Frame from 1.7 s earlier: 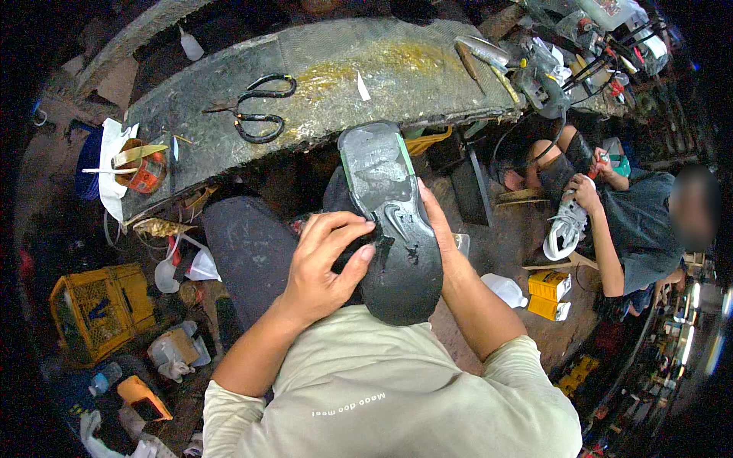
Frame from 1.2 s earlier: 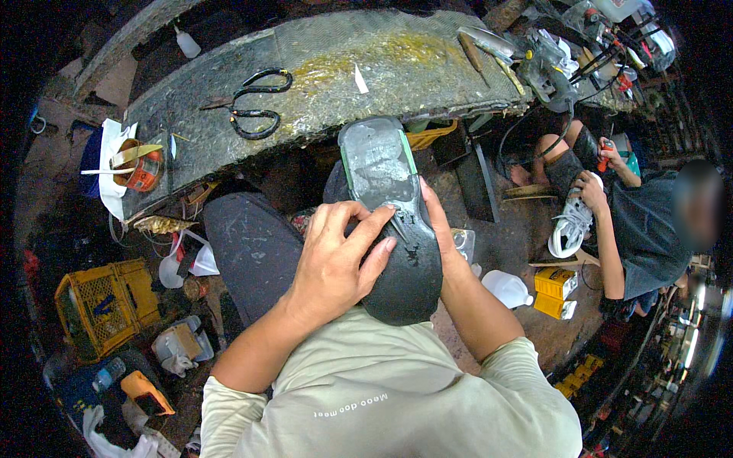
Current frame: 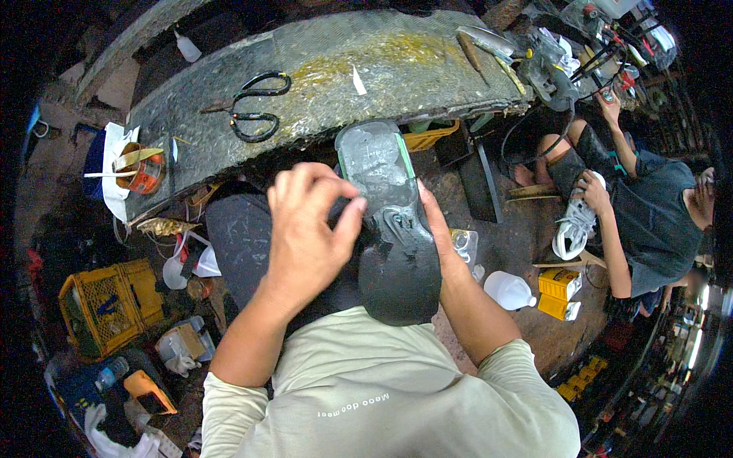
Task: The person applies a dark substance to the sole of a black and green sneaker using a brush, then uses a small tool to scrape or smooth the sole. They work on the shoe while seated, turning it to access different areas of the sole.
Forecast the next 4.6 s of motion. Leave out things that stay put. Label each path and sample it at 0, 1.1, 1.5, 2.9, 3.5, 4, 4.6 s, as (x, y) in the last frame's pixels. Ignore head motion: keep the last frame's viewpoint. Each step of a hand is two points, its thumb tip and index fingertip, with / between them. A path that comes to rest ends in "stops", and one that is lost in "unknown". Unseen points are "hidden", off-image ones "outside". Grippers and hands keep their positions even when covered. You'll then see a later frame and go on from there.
black and green sneaker: (389, 218) (376, 236) (377, 239) (340, 213) (341, 212) (324, 206) (327, 203)
orange-handled soldering iron: (607, 96) (607, 96) hidden (629, 145) (646, 137) (593, 241) (559, 142)
left hand: (353, 209)/(346, 200) (319, 274)/(297, 163) (321, 270)/(304, 172) (294, 245)/(255, 189) (298, 247)/(260, 191) (295, 252)/(240, 199) (299, 250)/(244, 197)
right hand: (417, 181)/(378, 179) (371, 190)/(351, 212) (376, 190)/(355, 213) (613, 157)/(637, 154) (625, 123)/(643, 131) (484, 223)/(488, 213) (522, 161)/(517, 136)

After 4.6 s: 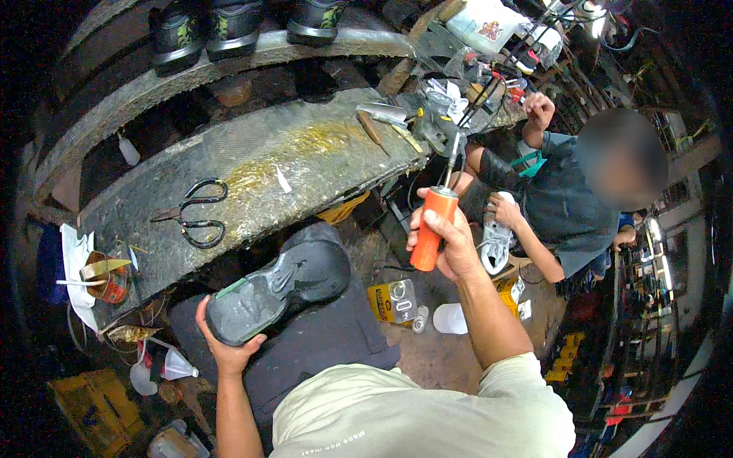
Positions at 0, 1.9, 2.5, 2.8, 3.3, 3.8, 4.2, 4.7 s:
orange-handled soldering iron: (436, 220) (310, 303) (307, 303) (307, 304) (296, 302) stops
right hand: (427, 216)/(420, 194) (350, 316)/(345, 280) (347, 315)/(344, 281) (347, 315)/(342, 279) stops

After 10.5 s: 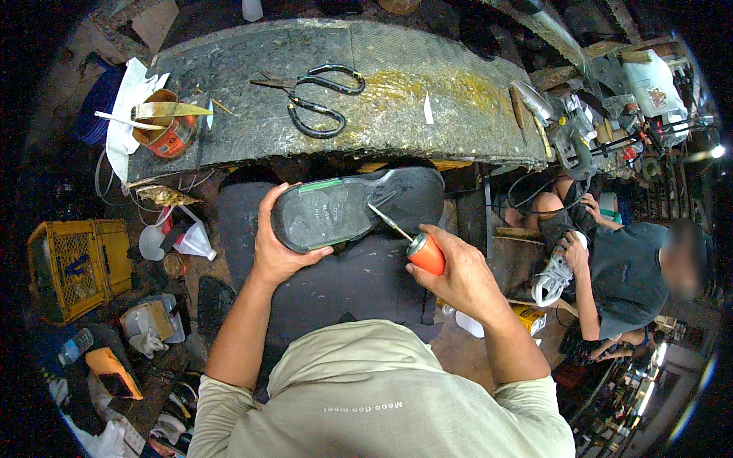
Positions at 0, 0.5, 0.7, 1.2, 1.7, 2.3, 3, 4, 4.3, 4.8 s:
black and green sneaker: (357, 206) (357, 206) (360, 214) (364, 227) (330, 238) (335, 236) (324, 229) (314, 242) (317, 244) (326, 235)
orange-handled soldering iron: (423, 251) (431, 239) (445, 237) (478, 244) (454, 253) (465, 214) (423, 65) (418, 72) stops
right hand: (415, 268)/(426, 227) (418, 259)/(433, 222) (427, 255)/(444, 222) (461, 264)/(472, 228) (451, 267)/(459, 241) (456, 235)/(453, 203) (420, 83)/(439, 48) (293, 114)/(293, 88) (443, 112)/(450, 107) (438, 106)/(441, 105)

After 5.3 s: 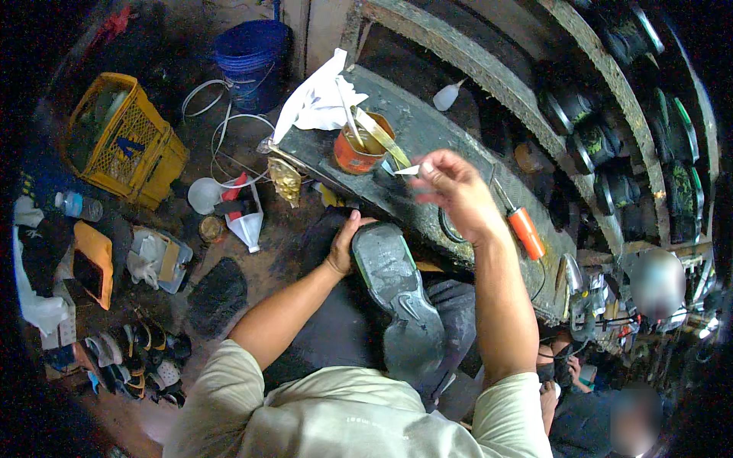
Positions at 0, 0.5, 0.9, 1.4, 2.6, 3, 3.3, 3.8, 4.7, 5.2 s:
small white pointed applicator strip: (409, 171) (407, 147) (381, 142) (379, 135) (483, 230) (461, 264) (441, 287) (426, 303) stops
left hand: (351, 209)/(385, 228) (355, 212)/(387, 230) (358, 216)/(384, 225) (347, 212)/(377, 220) (360, 203)/(392, 231) (369, 204)/(395, 233) stops
right hand: (422, 163)/(421, 164) (420, 139)/(418, 140) (400, 145)/(392, 139) (398, 136)/(394, 125) (497, 233)/(491, 232) (474, 265)/(471, 260) (454, 284)/(452, 282) (437, 303)/(434, 301) (434, 298)/(433, 297) (434, 297)/(435, 294)

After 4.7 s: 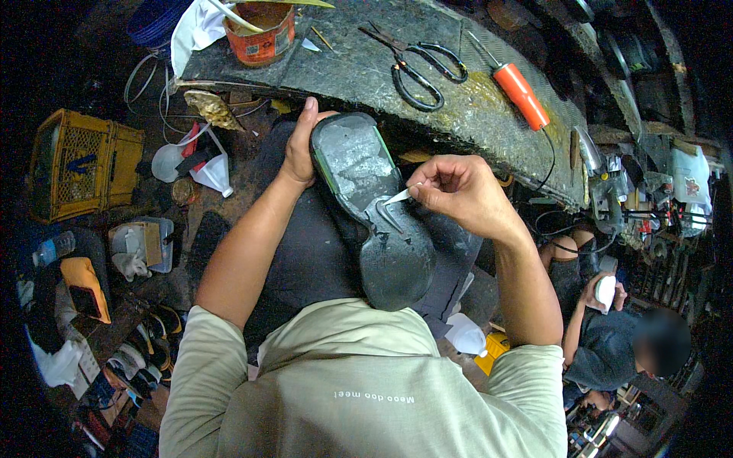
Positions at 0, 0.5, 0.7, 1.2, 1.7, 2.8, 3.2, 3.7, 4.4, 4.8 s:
black and green sneaker: (373, 207) (372, 207) (372, 207) (372, 207) (375, 201) (404, 219) (403, 216) (409, 210) (406, 205) (411, 193)
orange-handled soldering iron: (517, 93) (517, 93) (517, 93) (517, 93) (517, 93) (517, 93) (517, 93) (517, 93) (568, 142) (499, 278)
small white pointed applicator strip: (400, 196) (398, 192) (399, 191) (396, 196) (488, 129) (494, 102) stops
left hand: (306, 96)/(353, 120) (306, 95)/(353, 120) (304, 95)/(351, 120) (303, 96)/(349, 119) (291, 104)/(343, 118) (364, 241)/(355, 156) (365, 240)/(352, 153) (378, 244)/(358, 154) (362, 237)/(345, 156) (365, 234)/(340, 152)
right hand: (414, 190)/(412, 188) (413, 188)/(414, 184) (414, 189)/(415, 185) (412, 192)/(412, 189) (496, 138)/(497, 128) (424, 298)/(441, 229) (419, 299)/(431, 232) (411, 283)/(434, 219) (557, 152)/(555, 133) (488, 296)/(491, 258)

